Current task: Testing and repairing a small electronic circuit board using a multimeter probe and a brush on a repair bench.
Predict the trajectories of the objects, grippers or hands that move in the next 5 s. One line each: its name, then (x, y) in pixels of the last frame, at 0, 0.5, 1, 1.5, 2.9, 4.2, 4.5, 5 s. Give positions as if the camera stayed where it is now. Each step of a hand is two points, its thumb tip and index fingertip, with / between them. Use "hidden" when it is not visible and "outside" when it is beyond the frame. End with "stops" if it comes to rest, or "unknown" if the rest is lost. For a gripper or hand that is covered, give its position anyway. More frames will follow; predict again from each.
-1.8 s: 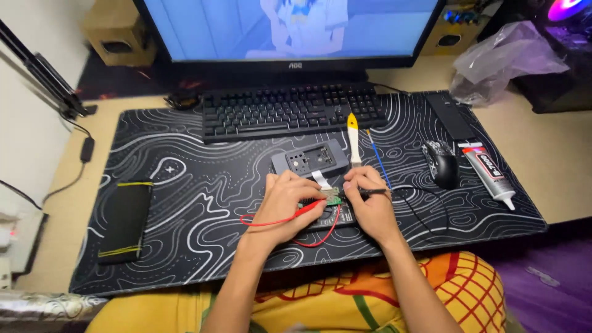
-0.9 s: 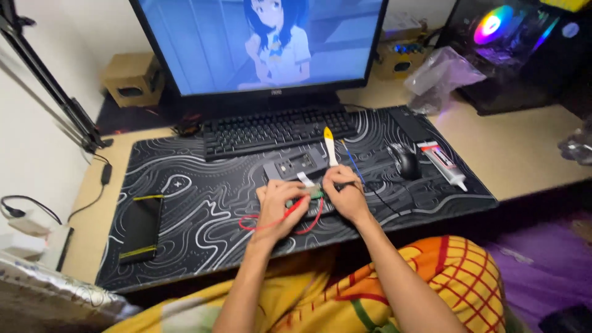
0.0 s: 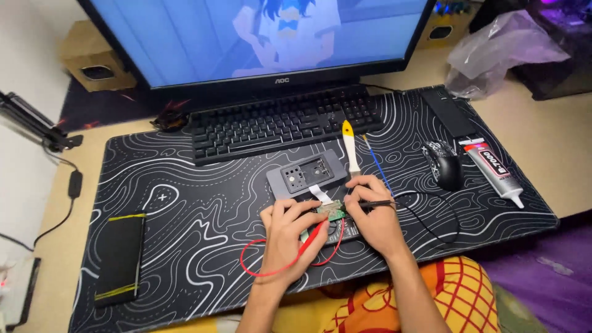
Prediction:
black multimeter probe: (374, 203) (375, 216) (373, 221) (365, 215) (365, 219) (361, 208) stops
right hand: (347, 200)/(351, 210) (347, 215)/(347, 208) (348, 219)/(345, 206) (342, 224)/(341, 202) (343, 226)/(340, 207) (344, 213)/(339, 210) stops

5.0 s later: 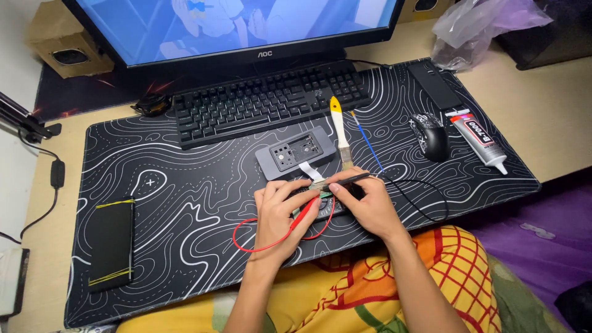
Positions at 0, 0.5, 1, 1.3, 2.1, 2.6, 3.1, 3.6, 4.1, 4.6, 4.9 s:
red multimeter probe: (302, 214) (303, 214) (303, 213) (303, 213) (304, 213) (306, 212) (304, 213) (303, 213) (304, 211) (306, 209) (308, 201)

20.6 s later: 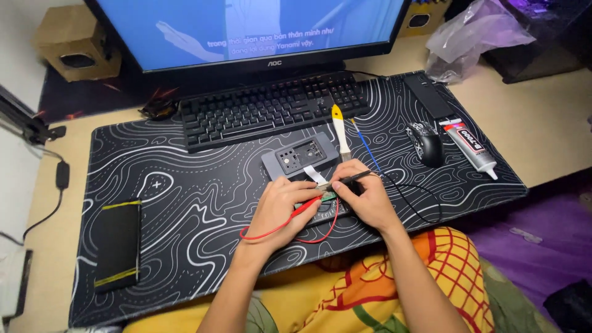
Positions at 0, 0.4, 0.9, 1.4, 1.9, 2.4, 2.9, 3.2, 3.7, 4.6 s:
red multimeter probe: (306, 205) (303, 211) (295, 220) stops
black multimeter probe: (353, 178) (345, 177) (337, 183) (342, 192) (344, 190) stops
small green circuit board: (327, 192) (323, 195) (315, 200) (318, 206) stops
left hand: (318, 202)/(323, 196) (318, 206)/(322, 198) (309, 213)/(314, 206) (307, 218)/(314, 208) stops
right hand: (332, 184)/(331, 182) (326, 185)/(325, 185) (320, 193)/(317, 192) (325, 199)/(322, 198) (327, 196)/(324, 197) stops

